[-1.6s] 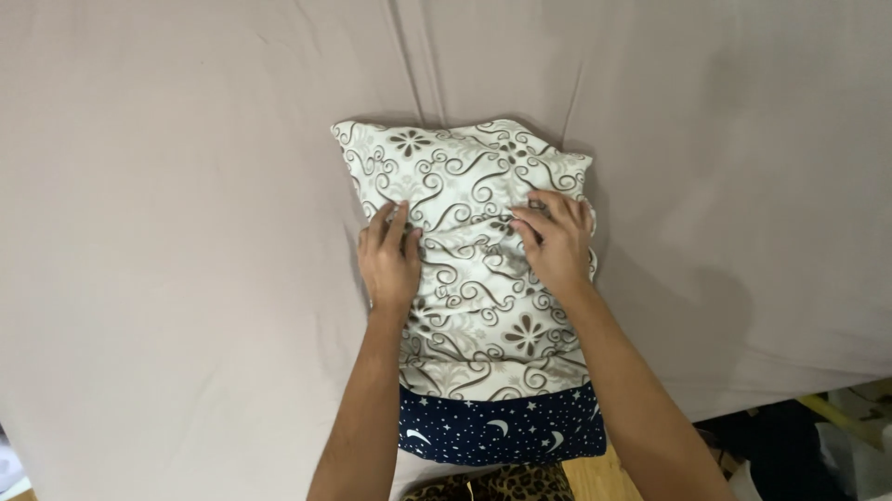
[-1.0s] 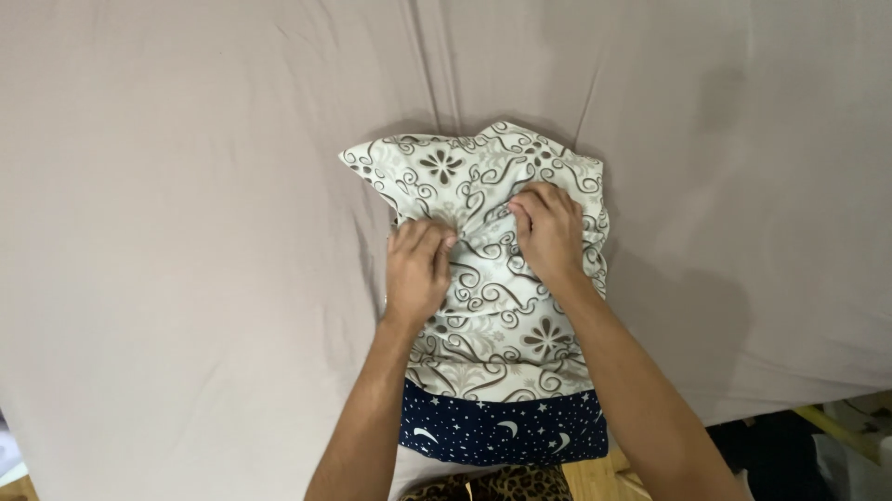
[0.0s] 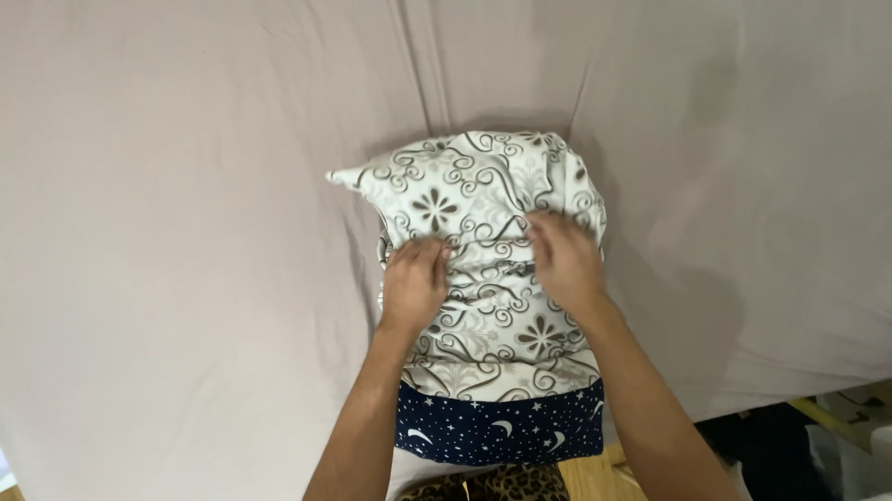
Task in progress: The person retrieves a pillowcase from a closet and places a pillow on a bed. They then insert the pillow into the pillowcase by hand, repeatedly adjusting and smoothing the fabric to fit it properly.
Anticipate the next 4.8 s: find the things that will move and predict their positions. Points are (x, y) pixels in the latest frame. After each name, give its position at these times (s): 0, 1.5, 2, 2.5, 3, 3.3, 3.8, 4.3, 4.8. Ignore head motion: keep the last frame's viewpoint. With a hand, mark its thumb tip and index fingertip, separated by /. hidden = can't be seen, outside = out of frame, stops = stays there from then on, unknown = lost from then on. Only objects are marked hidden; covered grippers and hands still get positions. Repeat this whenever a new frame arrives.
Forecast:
white swirl-patterned pillowcase: (491, 264) (479, 270) (497, 271) (475, 278) (475, 272) (473, 271) (316, 175) (467, 189) (468, 200)
navy moon-and-star pillow: (499, 426) (516, 437) (505, 436) (492, 436) (491, 438) (484, 441) (422, 399) (486, 362) (493, 381)
left hand: (445, 252)/(448, 251) (555, 314)/(565, 307) (401, 227)/(386, 212) (375, 314)/(382, 316) (392, 345)/(384, 328) (404, 344)/(399, 329) (409, 308)/(373, 275) (455, 308)/(444, 258) (458, 332)/(452, 284)
right hand: (531, 236)/(528, 227) (603, 230)/(606, 203) (642, 203)/(646, 194) (568, 218)/(562, 209) (569, 324)/(580, 292) (549, 312)/(552, 288) (468, 318)/(451, 247) (519, 297)/(544, 241) (536, 288)/(546, 271)

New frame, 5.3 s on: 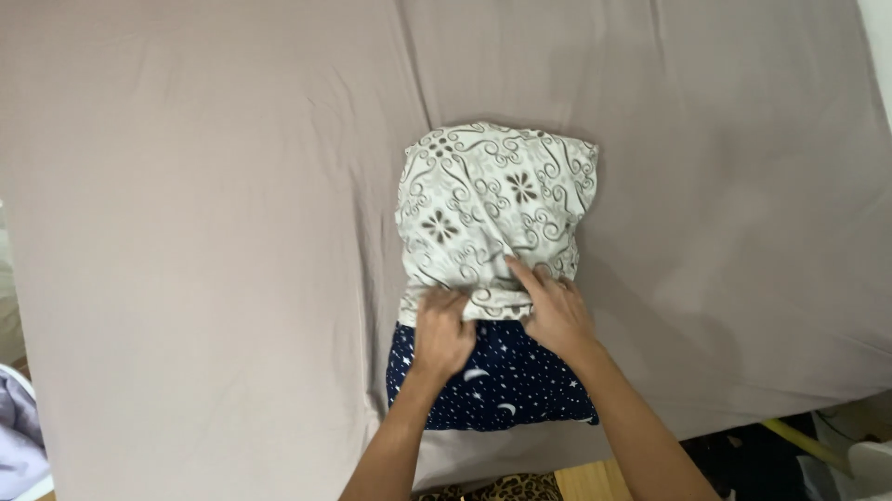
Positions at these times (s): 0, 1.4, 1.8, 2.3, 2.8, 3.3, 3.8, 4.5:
white swirl-patterned pillowcase: (492, 223) (510, 218) (508, 209) (517, 207) (510, 204) (509, 213) (515, 252) (515, 246)
navy moon-and-star pillow: (492, 373) (497, 381) (496, 367) (496, 365) (501, 370) (501, 371) (500, 405) (503, 402)
left hand: (467, 320)/(477, 292) (475, 269)/(470, 247) (459, 252)/(453, 224) (479, 247)/(482, 226) (487, 245)/(494, 209) (478, 293)/(494, 257) (444, 326)/(455, 299) (462, 343)/(485, 321)
right hand: (515, 319)/(506, 265) (490, 301)/(486, 286) (490, 293)/(482, 265) (453, 259)/(469, 237) (452, 260)/(460, 253) (538, 271)/(556, 248) (573, 373)/(558, 341) (547, 346)/(548, 313)

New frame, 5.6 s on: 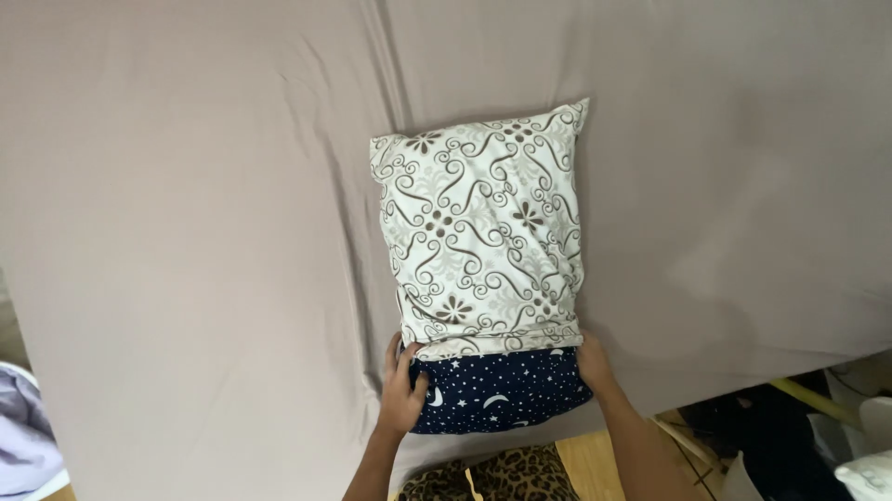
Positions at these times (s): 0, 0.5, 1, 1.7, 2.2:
white swirl-patterned pillowcase: (484, 237) (485, 215) (568, 212) (768, 200) (725, 206)
navy moon-and-star pillow: (496, 390) (510, 375) (568, 366) (669, 371) (655, 373)
left hand: (420, 370)/(417, 342) (431, 336)/(415, 322) (481, 312)/(464, 289) (599, 287)/(592, 264) (595, 268)/(575, 255)
right hand: (575, 334)/(565, 323) (595, 329)/(590, 308) (698, 349)/(691, 329) (817, 390)/(862, 375) (754, 376)/(792, 349)

